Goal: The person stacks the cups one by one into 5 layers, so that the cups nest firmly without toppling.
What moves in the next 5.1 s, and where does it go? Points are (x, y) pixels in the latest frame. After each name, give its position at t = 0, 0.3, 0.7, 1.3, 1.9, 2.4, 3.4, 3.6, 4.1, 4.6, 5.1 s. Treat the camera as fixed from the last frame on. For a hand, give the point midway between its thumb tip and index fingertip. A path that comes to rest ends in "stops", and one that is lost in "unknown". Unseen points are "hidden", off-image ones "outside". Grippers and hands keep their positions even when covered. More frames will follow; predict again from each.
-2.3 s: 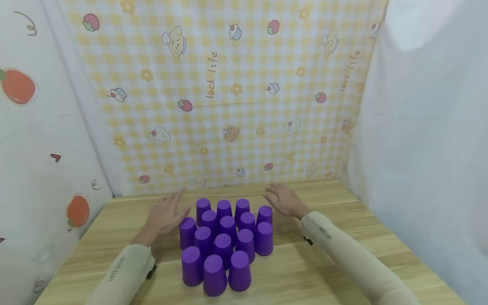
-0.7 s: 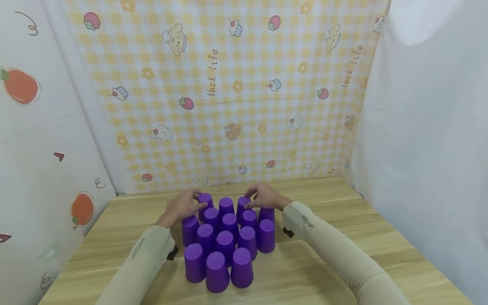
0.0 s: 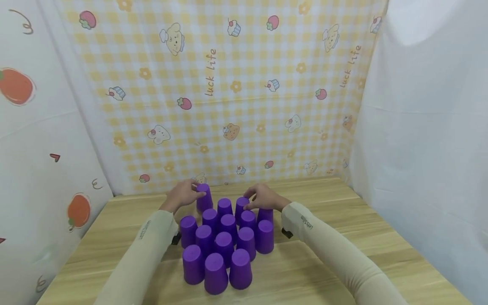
purple plastic cup: (242, 208) (242, 208) (242, 207) (242, 206) (243, 204) (242, 197) (235, 192) (233, 191) (230, 191) (225, 190) (224, 191)
left hand: (199, 190) (198, 190) (200, 190) (200, 191) (198, 194) (191, 195) (205, 209) (206, 215) stops
right hand: (240, 205) (240, 206) (240, 206) (240, 205) (241, 203) (239, 193) (232, 187) (229, 187) (227, 188) (223, 188) (222, 190)

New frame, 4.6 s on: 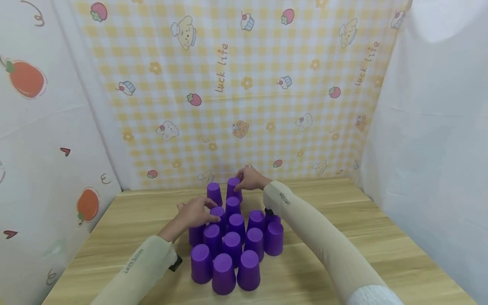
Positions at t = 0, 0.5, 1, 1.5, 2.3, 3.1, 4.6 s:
purple plastic cup: (233, 207) (233, 207) (233, 207) (233, 207) (233, 207) (233, 207) (242, 203)
right hand: (232, 187) (231, 189) (230, 190) (229, 190) (233, 190) (231, 200) (238, 196)

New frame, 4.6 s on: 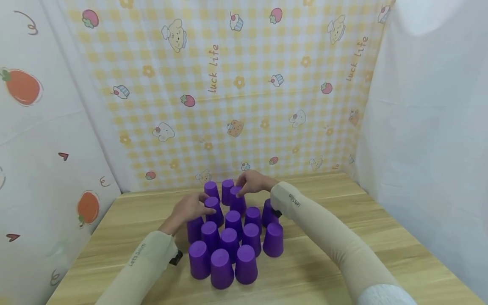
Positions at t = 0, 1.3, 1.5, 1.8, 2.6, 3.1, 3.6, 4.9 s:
purple plastic cup: (213, 212) (195, 201) (193, 198) stops
purple plastic cup: (238, 200) (245, 193) stops
left hand: (209, 207) (191, 197) (188, 194) (188, 193) (190, 193) (190, 193) (189, 193) (186, 195)
right hand: (233, 194) (241, 189) (241, 189) (245, 188) (242, 183) (241, 186) (242, 187) (246, 188)

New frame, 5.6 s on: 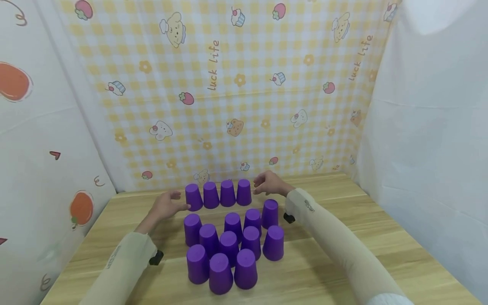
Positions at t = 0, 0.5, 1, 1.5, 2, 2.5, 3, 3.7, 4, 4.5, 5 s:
purple plastic cup: (192, 229) (192, 229) (192, 229) (192, 229) (191, 228) (193, 226) (197, 222) stops
purple plastic cup: (270, 213) (270, 213) (270, 213) (270, 213) (270, 213) (270, 213) (269, 214) (267, 211) (267, 205) (265, 197) (263, 193)
left hand: (181, 201) (183, 206) (186, 209) (191, 215) (190, 220) (192, 223) (195, 220) stops
right hand: (251, 189) (256, 192) (260, 194) (265, 199) (269, 202) (269, 206) (268, 209) (265, 205) (265, 199) (263, 190) (262, 186)

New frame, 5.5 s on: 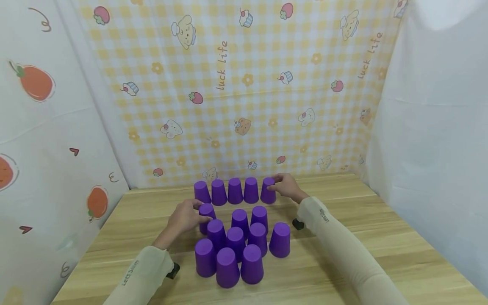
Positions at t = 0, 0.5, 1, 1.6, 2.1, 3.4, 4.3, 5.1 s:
purple plastic cup: (259, 216) (259, 216) (259, 216) (259, 216) (259, 216) (257, 212) (248, 191) (244, 184)
right hand: (267, 184) (266, 184) (267, 184) (274, 187) (265, 199) (255, 213) (247, 189) (242, 179)

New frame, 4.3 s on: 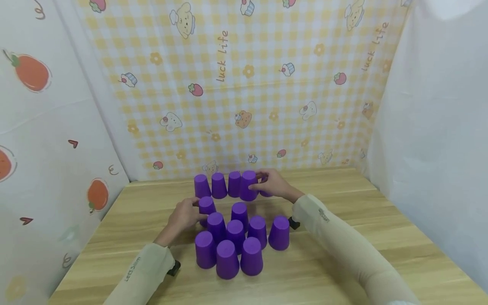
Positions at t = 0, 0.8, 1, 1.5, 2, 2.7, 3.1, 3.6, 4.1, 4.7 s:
purple plastic cup: (207, 210) (210, 206) (209, 202) (205, 187) (202, 175) (203, 169) stops
purple plastic cup: (249, 186) (244, 178) (243, 177) (240, 176) (238, 172) (233, 169) (230, 168) (228, 167) stops
left hand: (202, 211) (205, 210) (204, 204) (200, 188) (197, 176) (197, 168) stops
right hand: (247, 183) (242, 174) (241, 173) (237, 172) (236, 169) (230, 165) (228, 164) stops

